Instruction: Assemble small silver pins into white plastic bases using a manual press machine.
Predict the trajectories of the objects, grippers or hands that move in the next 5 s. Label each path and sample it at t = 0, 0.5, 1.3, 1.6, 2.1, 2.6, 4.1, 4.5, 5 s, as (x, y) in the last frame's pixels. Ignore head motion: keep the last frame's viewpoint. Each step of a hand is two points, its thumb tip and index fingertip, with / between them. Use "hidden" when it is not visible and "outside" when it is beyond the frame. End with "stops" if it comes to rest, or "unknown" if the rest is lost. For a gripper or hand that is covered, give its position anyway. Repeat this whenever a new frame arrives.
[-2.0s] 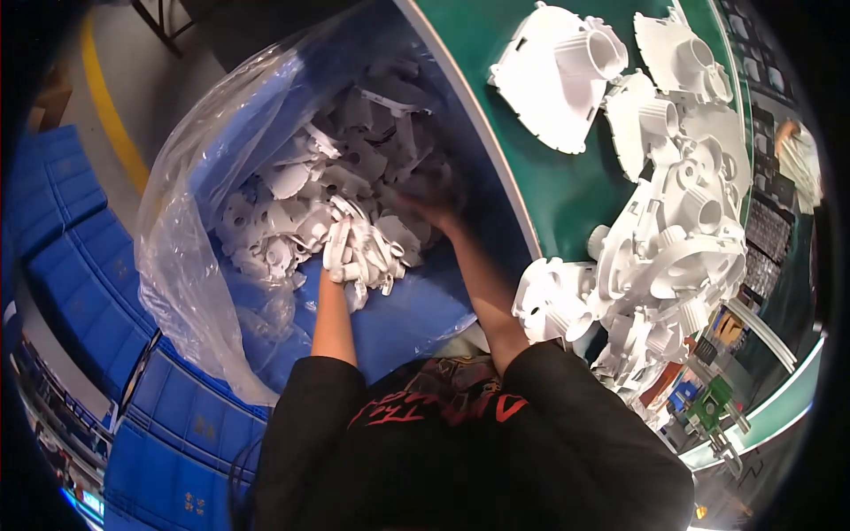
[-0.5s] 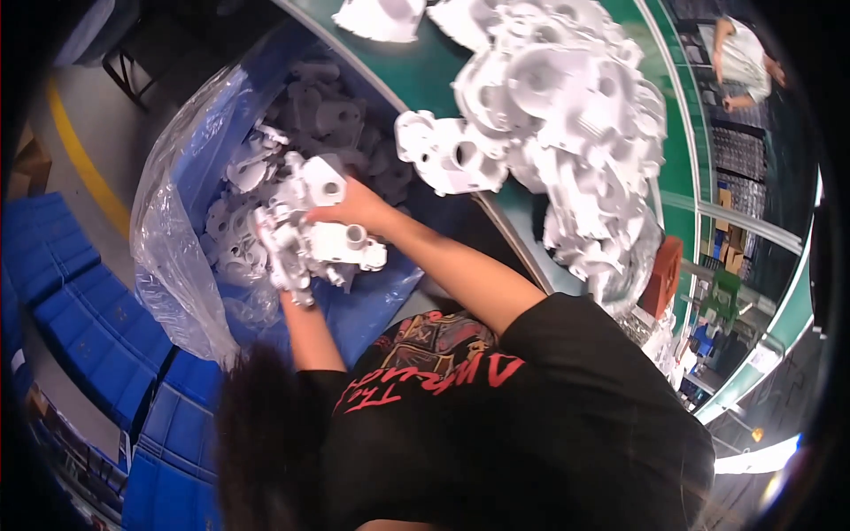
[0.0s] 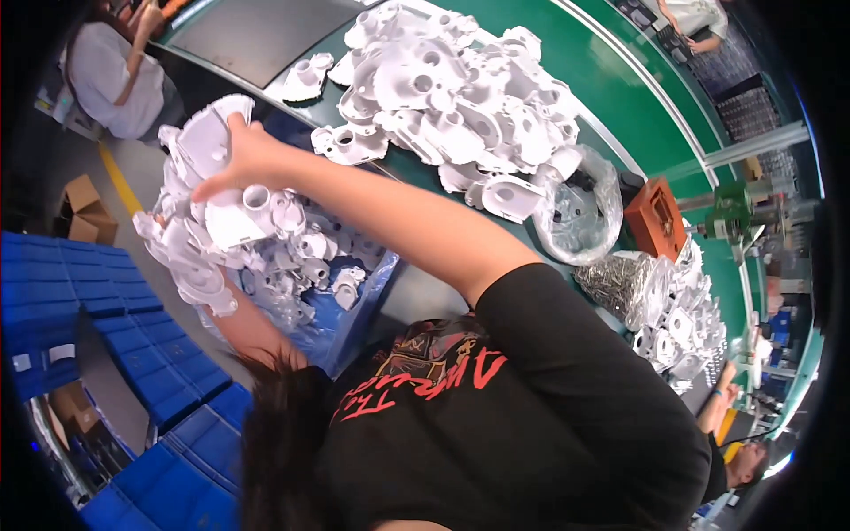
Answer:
bunch of white plastic parts: (212, 206) outside (535, 72) hidden hidden hidden hidden hidden hidden
white plastic base: hidden hidden (616, 15) (616, 15) (616, 15) (616, 15) (639, 71) (685, 100) (654, 291)
white plastic base: hidden hidden (572, 63) (571, 80) (572, 100) (612, 142) (604, 149) (604, 149) hidden
left hand: (185, 204)/(163, 202) outside (525, 50)/(509, 28) (528, 70)/(505, 48) (533, 61)/(510, 33) (577, 78)/(575, 50) (305, 237)/(354, 208) (515, 237)/(525, 160) (634, 315)/(682, 268)
right hand: (202, 201)/(241, 122) outside (551, 75)/(560, 65) (583, 96)/(583, 99) (590, 95)/(593, 79) (612, 123)/(603, 115) (599, 94)/(603, 79) (650, 82)/(638, 87) (682, 340)/(692, 282)

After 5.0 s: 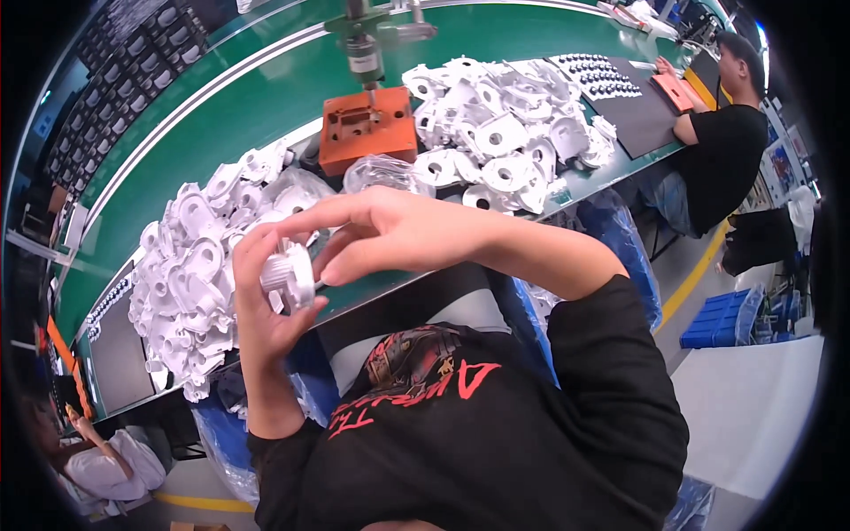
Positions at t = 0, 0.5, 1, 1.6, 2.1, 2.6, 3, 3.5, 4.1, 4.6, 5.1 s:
white plastic base: (290, 275) (288, 313) (296, 275) (258, 215) (230, 186) (255, 177) (282, 200) (350, 141) (360, 115) (353, 122) (352, 123)
white plastic cover plate: hidden (549, 79) (562, 73) (491, 80) (297, 183) (318, 180) (324, 235) (359, 158) hidden hidden hidden
left hand: (323, 294)/(269, 234) (244, 318)/(281, 280) (254, 284)/(291, 244) (274, 219)/(310, 189) (277, 211)/(264, 187) (328, 224)/(297, 180) (294, 253)/(288, 229) (334, 161)/(327, 149) (351, 133)/(356, 125) (328, 139)/(352, 122) (295, 277)/(293, 272)
right hand: (332, 273)/(275, 233) (558, 88)/(563, 79) (568, 66)/(566, 64) (500, 37)/(459, 43) (302, 151)/(296, 123) (322, 140)/(301, 140) (336, 207)/(336, 199) (385, 200)/(385, 158) (388, 212)/(385, 205) (387, 217)/(381, 205) (394, 214)/(392, 205)

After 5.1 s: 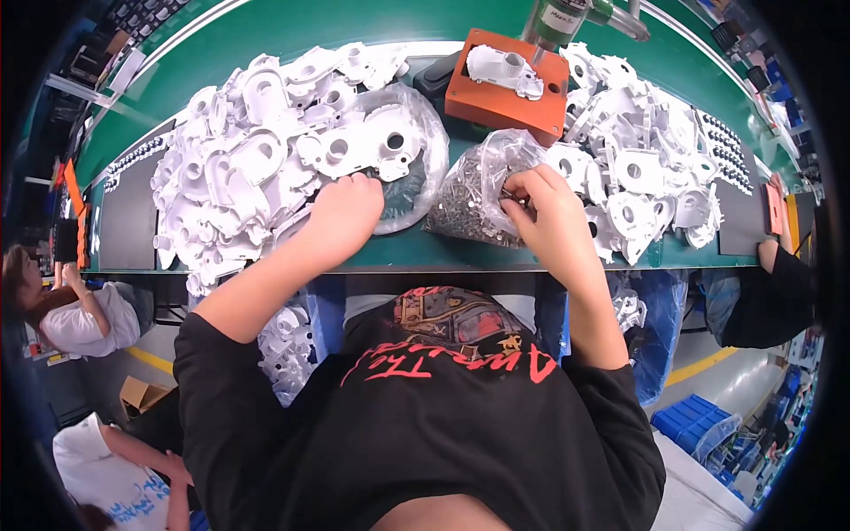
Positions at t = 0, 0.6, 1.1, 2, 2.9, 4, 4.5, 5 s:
press lever with red knob: hidden hidden hidden outside outside outside (654, 6) (626, 60)
small silver pin: hidden (521, 181) (561, 199) (593, 100) (533, 73) hidden hidden hidden
small black roller: hidden hidden (466, 56) (527, 72) stops
left hand: (362, 207)/(361, 200) (371, 197)/(374, 187) (456, 55)/(447, 59) (519, 69)/(514, 59) (503, 128)/(515, 85) (509, 133)/(504, 87) (521, 133)/(521, 89) (508, 134)/(503, 84)
right hand: (512, 199)/(515, 190) (538, 189)/(537, 178) (582, 201)/(582, 193) (600, 103)/(596, 99) (536, 73)/(538, 66) (604, 92)/(595, 64) unknown

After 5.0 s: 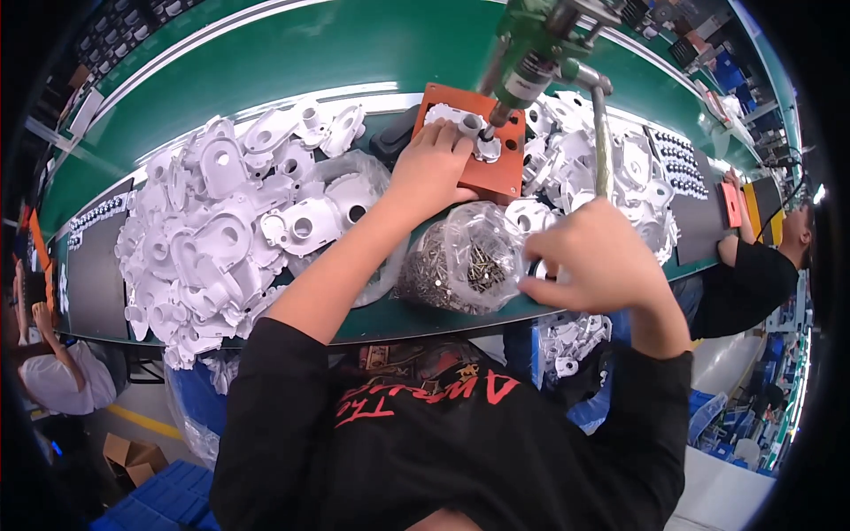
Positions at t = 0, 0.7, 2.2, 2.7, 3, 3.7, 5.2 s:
white plastic base: (465, 130) (492, 129) (381, 34) (381, 34) (381, 34) (381, 34) hidden
white plastic base: hidden hidden (317, 248) (385, 292) (373, 288) (396, 278) (496, 136)
white plastic cover plate: hidden hidden (572, 147) (420, 239) (420, 264) (437, 257) hidden
press lever with red knob: (602, 153) (625, 54) (611, 48) stops
small black roller: (486, 137) (500, 121) hidden hidden hidden hidden hidden
left hand: (469, 191)/(465, 141) (489, 130)/(483, 92) (317, 185)/(333, 188) (385, 227)/(397, 220) (412, 267)/(407, 225) (382, 237)/(395, 212) (489, 155)/(491, 150)
right hand: (530, 279)/(550, 261) (636, 22)/(617, 4) (585, 148)/(588, 123) (435, 302)/(394, 281) (429, 305)/(397, 288) (425, 293)/(405, 245) (464, 267)/(466, 258)

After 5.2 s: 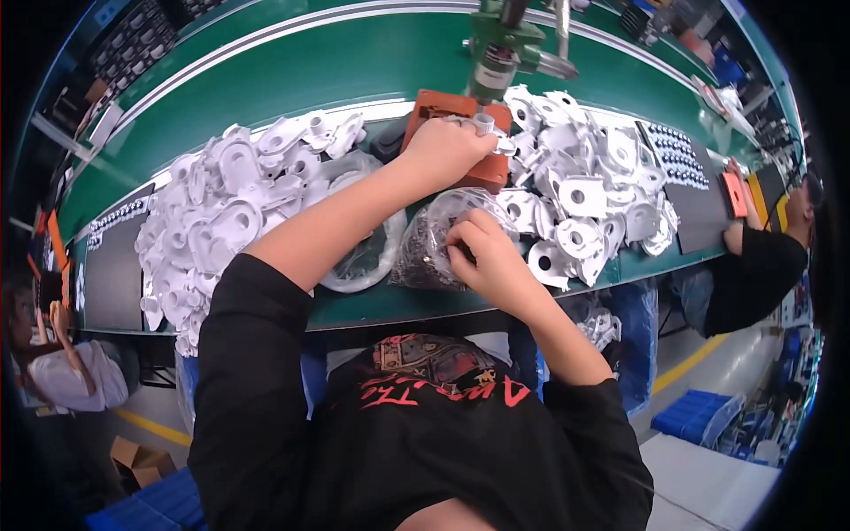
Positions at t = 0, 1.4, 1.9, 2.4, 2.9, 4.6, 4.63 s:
white plastic base: (475, 129) (456, 127) stops
small silver pin: hidden hidden hidden hidden (454, 241) (496, 128) (494, 127)
left hand: (473, 148)/(475, 144) (429, 139)/(434, 136) (433, 143)/(431, 138) (330, 215)/(328, 215) (319, 197)/(319, 199) (471, 123)/(474, 110) (472, 123)/(474, 111)
right hand: (455, 249)/(456, 240) (463, 257)/(459, 240) (461, 258)/(457, 241) (463, 249)/(463, 239) (459, 244)/(466, 237) (503, 122)/(500, 119) (501, 121)/(499, 118)

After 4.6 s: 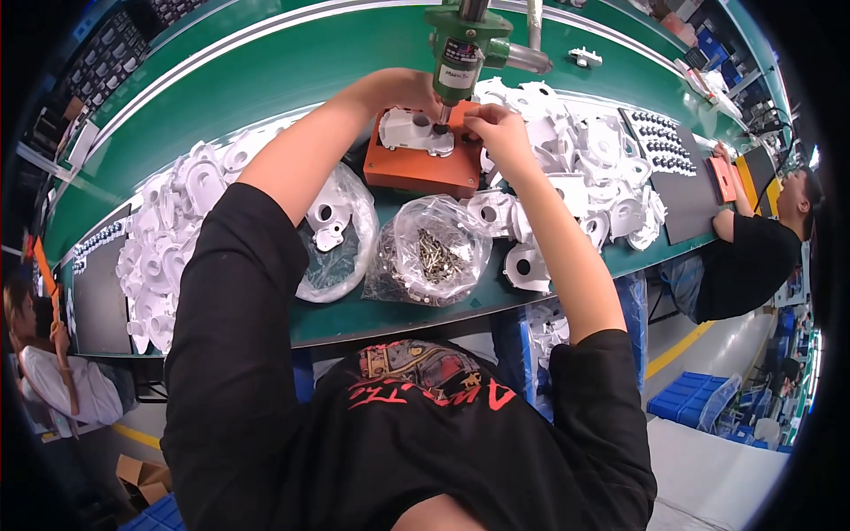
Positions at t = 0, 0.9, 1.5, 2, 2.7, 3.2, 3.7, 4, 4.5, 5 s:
white plastic base: (416, 131) (414, 132) (413, 130) (411, 132) (412, 136) (421, 133) (310, 74) (272, 94) stops
white plastic base: hidden hidden hidden hidden hidden hidden (311, 138) (335, 138) (431, 145) (440, 193)
white plastic cover plate: hidden hidden hidden hidden hidden hidden (557, 244) (553, 235) (536, 179) (474, 167)
press lever with red knob: (534, 24) (534, 24) (534, 24) (534, 24) (552, 129) (528, 43) (529, 31) stops
small silver pin: (462, 125) (443, 123) (441, 127) hidden hidden hidden hidden hidden hidden hidden
left hand: (438, 122)/(440, 108) (423, 180)/(413, 146) (422, 179)/(411, 149) (424, 182)/(414, 152) (417, 179)/(415, 145) (428, 131)/(421, 104) (342, 79)/(327, 74) (322, 127)/(324, 110) (392, 143)/(408, 112) (404, 135)/(418, 122)
right hand: (469, 118)/(467, 115) (446, 124)/(452, 120) (456, 143)/(447, 124) (590, 17)/(581, 26) (486, 236)/(511, 214) outside (555, 281)/(558, 244) (547, 249)/(557, 226) (571, 190)/(554, 143) (495, 194)/(463, 150)

